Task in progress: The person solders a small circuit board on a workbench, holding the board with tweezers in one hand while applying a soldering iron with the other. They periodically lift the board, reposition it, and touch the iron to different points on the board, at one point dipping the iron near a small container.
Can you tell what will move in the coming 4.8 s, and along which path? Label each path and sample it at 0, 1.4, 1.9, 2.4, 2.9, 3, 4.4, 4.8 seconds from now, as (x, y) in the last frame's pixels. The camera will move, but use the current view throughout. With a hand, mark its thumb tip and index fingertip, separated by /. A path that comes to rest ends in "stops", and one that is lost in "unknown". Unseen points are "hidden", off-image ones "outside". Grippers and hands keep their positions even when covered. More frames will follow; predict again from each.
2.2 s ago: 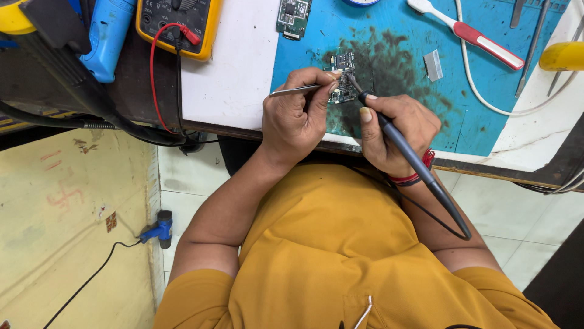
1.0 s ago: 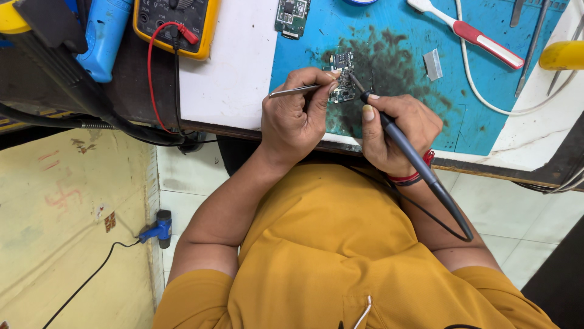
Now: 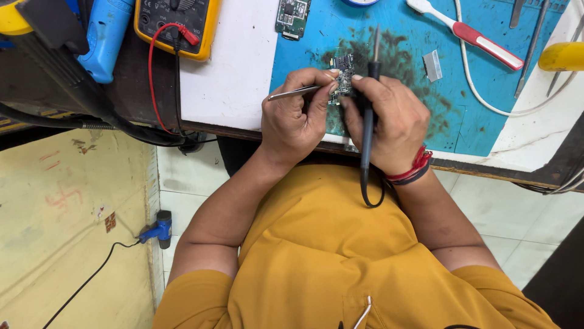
grey soldering iron: (370, 114) (408, 150) (407, 150) (406, 150) (406, 150) (404, 150) (407, 152) (409, 153)
right hand: (348, 98)/(358, 80) (369, 105)/(375, 103) (367, 105)/(374, 103) (367, 106)/(374, 104) (367, 107)/(373, 103) (365, 106)/(372, 102) (368, 109)/(373, 105) (371, 109)/(374, 106)

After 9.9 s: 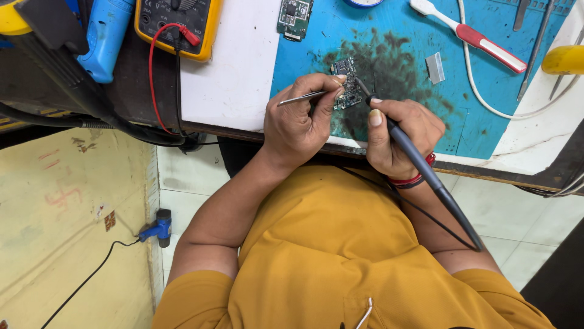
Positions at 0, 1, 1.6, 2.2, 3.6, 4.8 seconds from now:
grey soldering iron: (412, 153) (416, 153) (415, 153) (416, 134) (417, 150) (417, 150)
right hand: (375, 107)/(378, 103) (377, 108)/(379, 106) (377, 108)/(379, 105) (391, 104)/(407, 85) (381, 107)/(388, 108) (383, 107)/(389, 108)

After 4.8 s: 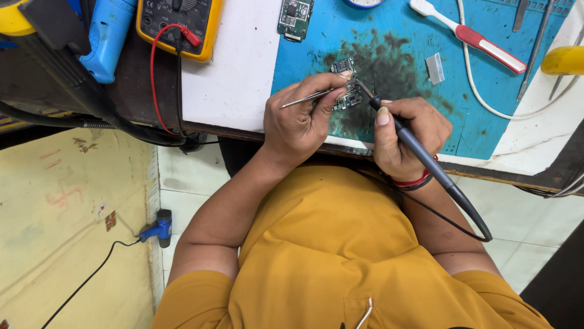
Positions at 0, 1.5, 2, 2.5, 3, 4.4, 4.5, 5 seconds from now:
grey soldering iron: (417, 150) (416, 149) (415, 148) (407, 133) (426, 148) (422, 148) stops
metal tweezers: (310, 97) (313, 97) (314, 97) (291, 97) (305, 110) (305, 94) stops
left hand: (344, 91)/(343, 80) (346, 90)/(344, 81) (346, 90)/(343, 80) (331, 87)/(332, 69) (339, 96)/(336, 74) (338, 87)/(336, 79) stops
right hand: (383, 108)/(389, 108) (382, 106)/(388, 108) (382, 106)/(387, 108) (378, 105)/(400, 95) (387, 105)/(391, 105) stops

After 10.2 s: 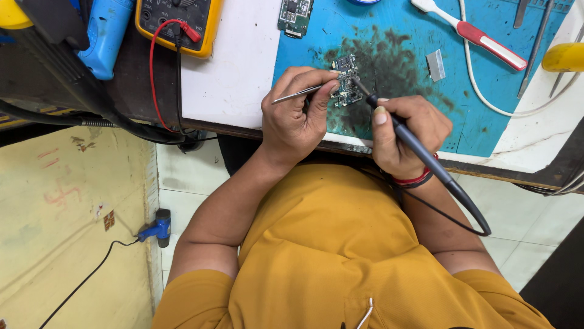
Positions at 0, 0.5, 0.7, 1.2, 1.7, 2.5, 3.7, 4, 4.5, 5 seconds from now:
grey soldering iron: (416, 146) (421, 141) (404, 133) (382, 111) (400, 111) (418, 147) stops
metal tweezers: (303, 92) (301, 89) (289, 79) (294, 73) (290, 74) (289, 87) (292, 83) (304, 91) (309, 93) (300, 88)
small green circuit board: (347, 80) (345, 79) (345, 78) (340, 77) (338, 78) (335, 85) (335, 76) stops
left hand: (336, 83)/(333, 75) (334, 80)/(332, 72) (326, 71)/(323, 63) (326, 67)/(325, 59) (328, 69)/(327, 62) (330, 78)/(327, 72) (330, 77)/(326, 72) (338, 86)/(335, 79) (342, 88)/(338, 81) (335, 84)/(332, 78)
right hand: (382, 106)/(386, 105) (385, 100)/(389, 100) (382, 95)/(385, 82) (360, 94)/(371, 68) (380, 88)/(406, 67) (378, 104)/(384, 104) stops

